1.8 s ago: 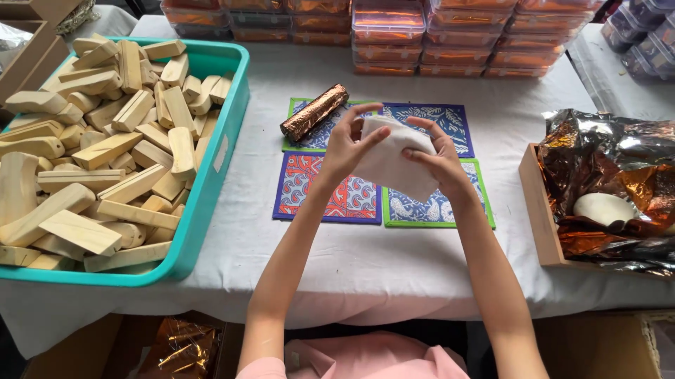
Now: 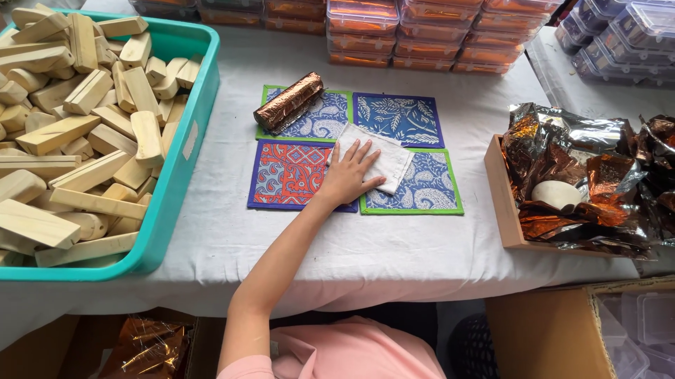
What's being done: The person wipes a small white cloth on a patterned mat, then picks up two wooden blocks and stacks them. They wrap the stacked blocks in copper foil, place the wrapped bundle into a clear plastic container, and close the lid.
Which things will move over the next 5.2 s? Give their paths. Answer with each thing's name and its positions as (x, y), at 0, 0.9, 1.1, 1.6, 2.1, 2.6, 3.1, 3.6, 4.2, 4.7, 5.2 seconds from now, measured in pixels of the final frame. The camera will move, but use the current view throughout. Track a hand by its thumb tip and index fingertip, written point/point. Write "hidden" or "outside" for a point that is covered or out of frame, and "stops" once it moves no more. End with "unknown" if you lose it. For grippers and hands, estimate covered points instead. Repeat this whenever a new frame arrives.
small white cloth: (378, 158) (374, 158) (379, 158) (366, 155) (366, 155) (369, 155) (371, 153) (372, 148) (376, 145) (423, 125) (400, 125)
wooden block: hidden hidden hidden hidden hidden hidden hidden hidden (230, 49) (307, 93) (376, 132)
wooden block: hidden hidden hidden hidden hidden hidden hidden hidden hidden (391, 144) (368, 146)
left hand: (384, 181)/(378, 150) (386, 183)/(377, 148) (384, 173)/(377, 149) (321, 103)/(316, 92) (104, 100)/(75, 71) (156, 93)/(124, 87) (183, 104)/(155, 82) (176, 101)/(123, 61) (225, 52)/(217, 24) (376, 156)/(388, 115) (384, 139)/(373, 119)

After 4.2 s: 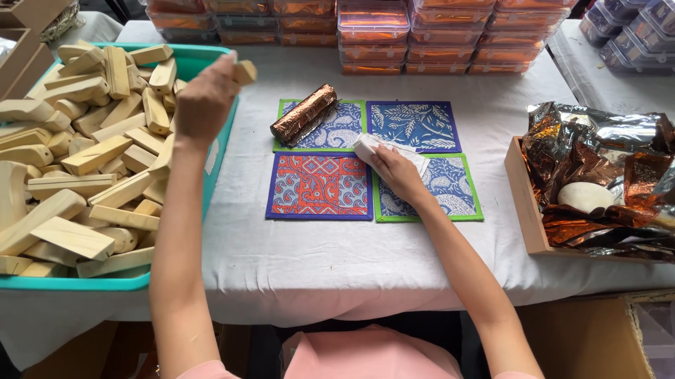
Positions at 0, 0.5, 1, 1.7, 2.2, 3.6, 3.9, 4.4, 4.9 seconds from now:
small white cloth: (388, 156) (436, 134) (411, 136) (421, 146) (411, 142) (436, 138) (435, 132) (404, 143) (402, 152)
wooden block: (243, 73) (317, 109) (387, 144) (408, 156) (395, 157) (423, 160) (427, 163) (399, 146) (388, 144)
wooden block: hidden (401, 156) (368, 164) stops
left hand: (239, 76)/(230, 50) (389, 166)/(399, 126) (395, 151)/(384, 131) (415, 172)/(413, 157) (401, 163)/(398, 146) (409, 169)/(413, 162) (422, 189)/(427, 168) (412, 175)/(406, 130) (395, 162)/(382, 116)
right hand: (374, 157)/(370, 147) (463, 127)/(441, 114) (436, 124)/(408, 117) (435, 128)/(418, 125) (418, 131)/(409, 125) (450, 124)/(438, 126) (453, 126)/(432, 131) (414, 132)/(403, 123) (405, 134)/(394, 136)

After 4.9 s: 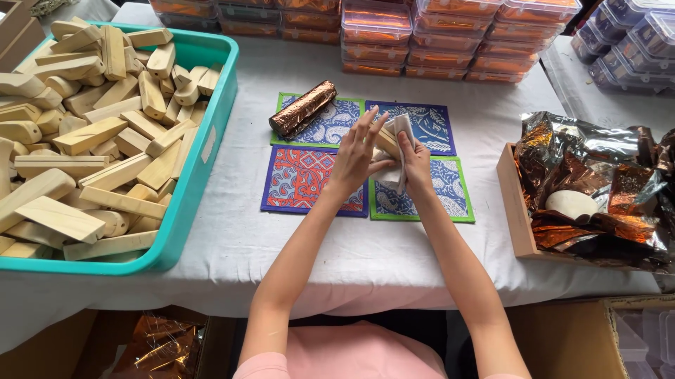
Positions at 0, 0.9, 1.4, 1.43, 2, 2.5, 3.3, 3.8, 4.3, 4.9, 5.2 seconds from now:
small white cloth: (400, 151) (413, 137) (394, 157) (394, 157) (415, 143) (435, 136) (398, 148) (399, 144) (417, 134) (419, 131) (391, 142)
wooden block: (387, 142) (395, 168) (371, 135) (368, 131) (390, 148) (417, 157) (400, 131) (378, 157) (353, 170) stops
wooden block: (372, 156) (372, 156) (372, 156) (372, 156) (372, 156) (372, 156) (375, 158) (344, 131) (415, 163) (413, 159) (389, 130)
left hand: (392, 160)/(383, 113) (415, 186)/(419, 145) (398, 160)/(400, 127) (396, 157)/(398, 126) (393, 152)/(388, 127) (417, 184)/(424, 173) (394, 161)/(377, 128) (350, 135)/(339, 124) (417, 185)/(413, 158) (413, 179)/(391, 124) (395, 161)/(370, 118)
right hand: (404, 133)/(393, 135) (421, 136)/(413, 137) (392, 143)/(388, 135) (390, 144)/(386, 135) (427, 131)/(417, 132) (458, 138)/(433, 133) (416, 130)/(406, 124) (403, 138)/(399, 131) (436, 127)/(426, 123) (432, 129)/(418, 126) (399, 136)/(392, 127)

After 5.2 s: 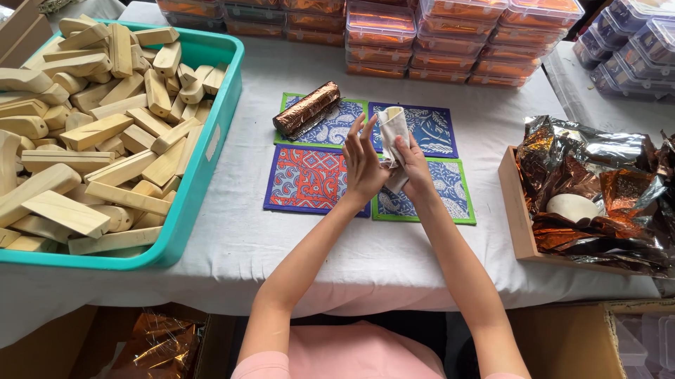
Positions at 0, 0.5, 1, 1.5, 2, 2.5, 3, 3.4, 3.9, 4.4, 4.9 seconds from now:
small white cloth: (393, 142) (414, 139) (420, 132) (389, 153) (426, 137) (396, 150) (386, 158) (433, 125) (466, 141) stops
wooden block: (393, 128) (403, 138) (418, 156) (375, 123) (413, 143) (401, 140) (366, 136) (363, 139) (365, 141) (367, 145) (373, 142)
left hand: (397, 161)/(373, 118) (399, 159)/(385, 121) (420, 185)/(419, 148) (393, 159)/(364, 106) (403, 153)/(400, 130) (407, 168)/(392, 123) (380, 153)/(378, 126) (376, 152)/(369, 147) (372, 147)/(366, 142) (375, 144)/(362, 133) (378, 162)/(359, 134)
right hand: (402, 135)/(394, 127) (423, 128)/(411, 132) (440, 130)/(421, 133) (395, 138)/(387, 132) (443, 126)/(430, 126) (416, 132)/(404, 126) (387, 146)/(385, 141) (437, 129)/(442, 114) (435, 141)/(441, 131) (375, 162)/(377, 148) (375, 163)/(373, 146)

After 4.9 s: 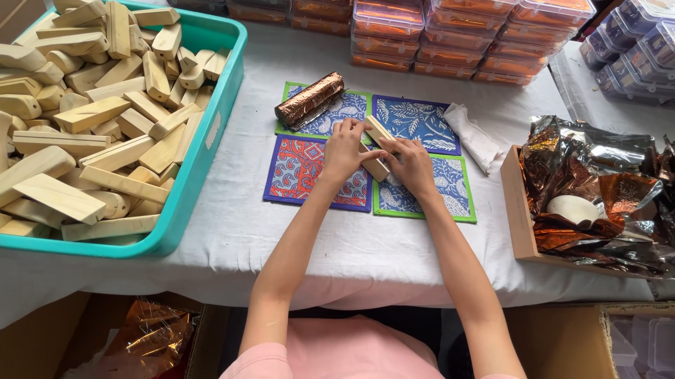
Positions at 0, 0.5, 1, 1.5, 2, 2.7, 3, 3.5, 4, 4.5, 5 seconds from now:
wooden block: (372, 164) (380, 159) (375, 138) (385, 138) (380, 136) (390, 135) (389, 138) (397, 141) (390, 148) stops
wooden block: (381, 134) (399, 131) (408, 117) (404, 131) (387, 136) (399, 135) (397, 138) (397, 134) (388, 142) stops
left hand: (385, 155)/(367, 125) (378, 161)/(366, 136) (378, 123)/(371, 118) (383, 126)/(388, 114) (379, 126)/(373, 111) (387, 147)/(387, 129) (384, 157)/(384, 139) (383, 155)/(382, 134) (375, 158)/(376, 135) (376, 156)/(376, 131) (417, 185)/(411, 159)
right hand: (382, 155)/(381, 138) (406, 148)/(410, 126) (412, 136)/(424, 119) (413, 139)/(419, 127) (391, 154)/(392, 136) (393, 150)/(395, 133) (393, 153)/(394, 137) (402, 162)/(405, 129) (401, 161)/(398, 137) (405, 160)/(402, 135) (449, 150)/(456, 140)

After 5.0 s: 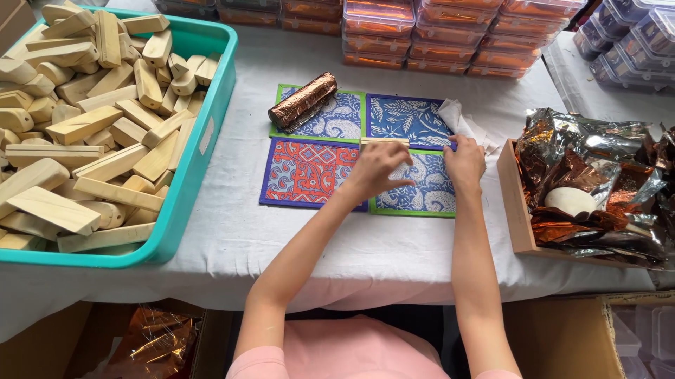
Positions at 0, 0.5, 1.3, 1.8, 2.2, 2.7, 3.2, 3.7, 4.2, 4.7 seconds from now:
copper and silver foil sheet: hidden hidden hidden hidden hidden hidden hidden (587, 147) (603, 98) (424, 96)
left hand: (413, 183)/(406, 157) (420, 220)/(420, 201) (381, 157)/(379, 129) (371, 157)/(371, 130) (371, 156)/(371, 132) (370, 157)/(373, 135) (372, 141)/(363, 130) (364, 128)/(359, 121) (363, 126)/(360, 119) (373, 129)/(368, 116)
right hand: (445, 147)/(451, 136) (446, 147)/(454, 137) (419, 141)/(426, 122) (398, 160)/(397, 135) (401, 160)/(399, 136) (403, 164)/(400, 141) (483, 104)/(504, 89) (550, 170)/(578, 157) (639, 117)/(637, 113) (443, 117)/(440, 110)

